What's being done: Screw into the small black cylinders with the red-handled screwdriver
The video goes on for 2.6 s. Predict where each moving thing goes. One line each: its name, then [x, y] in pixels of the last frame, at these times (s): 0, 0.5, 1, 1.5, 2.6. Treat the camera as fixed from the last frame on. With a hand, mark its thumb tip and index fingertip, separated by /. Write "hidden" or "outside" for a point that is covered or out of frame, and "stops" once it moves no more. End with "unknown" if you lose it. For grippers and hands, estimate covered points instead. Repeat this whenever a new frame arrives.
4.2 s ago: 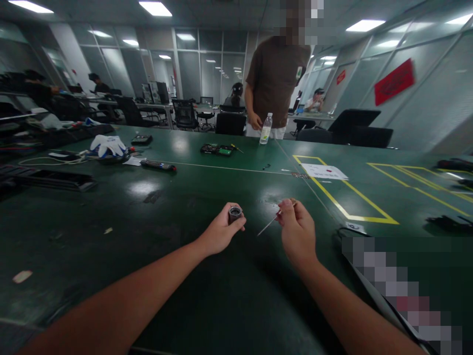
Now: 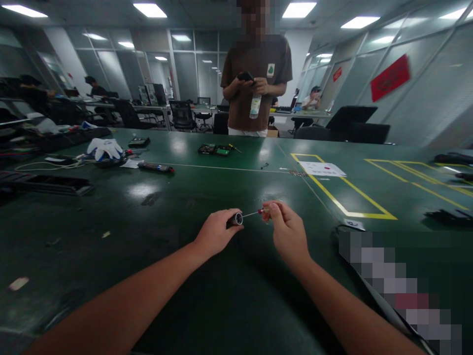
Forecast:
red-handled screwdriver: [261, 211] [267, 207] [276, 205] [284, 203] [275, 207]
small black cylinder: [236, 220] [237, 221] [258, 239] [280, 236] [155, 198]
left hand: [241, 227]/[244, 215] [242, 228]/[242, 222] [255, 240]/[264, 236] [281, 244]/[277, 238] [160, 180]/[163, 190]
right hand: [271, 202]/[263, 207] [281, 199]/[275, 203] [289, 198]/[284, 204] [297, 194]/[290, 201] [287, 197]/[281, 203]

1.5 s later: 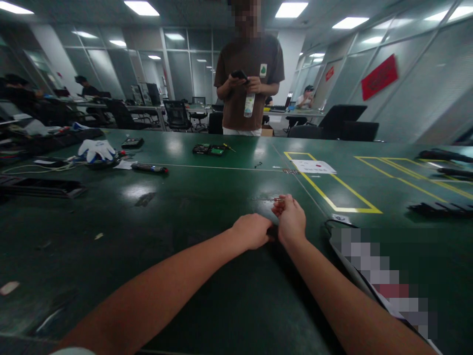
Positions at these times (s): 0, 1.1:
small black cylinder: [271, 232] [148, 198]
left hand: [272, 239]/[269, 234] [152, 180]/[156, 190]
right hand: [286, 191]/[281, 198] [277, 194]/[272, 200]

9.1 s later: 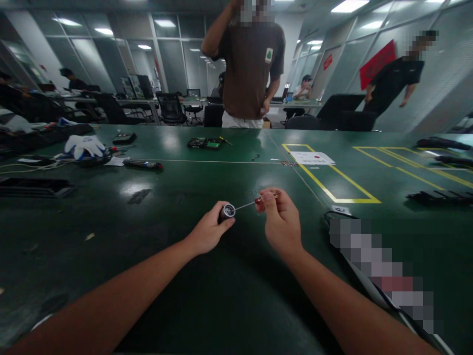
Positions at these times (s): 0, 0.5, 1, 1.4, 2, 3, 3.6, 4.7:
red-handled screwdriver: [256, 201] [252, 202] [249, 203] [247, 211] [255, 201] [244, 208] [253, 202] [247, 203]
right hand: [267, 190]/[260, 195] [262, 194]/[256, 197] [257, 197]/[252, 198] [253, 201]/[246, 207] [268, 187]/[264, 194] [256, 198]/[246, 205] [265, 188]/[260, 196] [256, 194]/[250, 199]

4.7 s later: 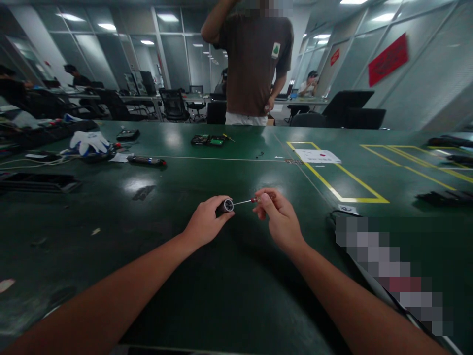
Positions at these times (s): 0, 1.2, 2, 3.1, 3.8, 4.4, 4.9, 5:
left hand: [231, 213]/[233, 202] [233, 216]/[235, 208] [233, 214]/[236, 203] [229, 214]/[232, 206] [231, 219]/[232, 213] [232, 220]/[233, 212] [227, 214]/[232, 205] [228, 218]/[234, 209]

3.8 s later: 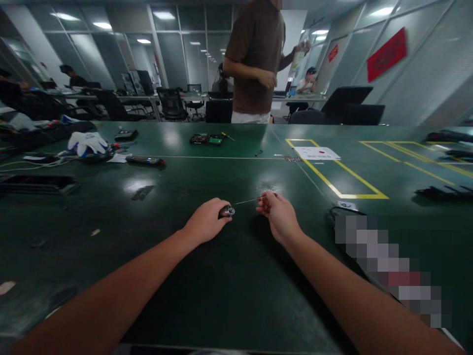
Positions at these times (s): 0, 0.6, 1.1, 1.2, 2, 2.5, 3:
small black cylinder: [226, 211] [227, 212] [223, 209] [225, 213] [212, 210] [197, 200] [182, 190]
left hand: [231, 218]/[232, 212] [233, 219]/[233, 211] [227, 213]/[232, 204] [228, 217]/[234, 208] [223, 211]/[227, 208] [203, 186]/[201, 180] [185, 180]/[190, 178]

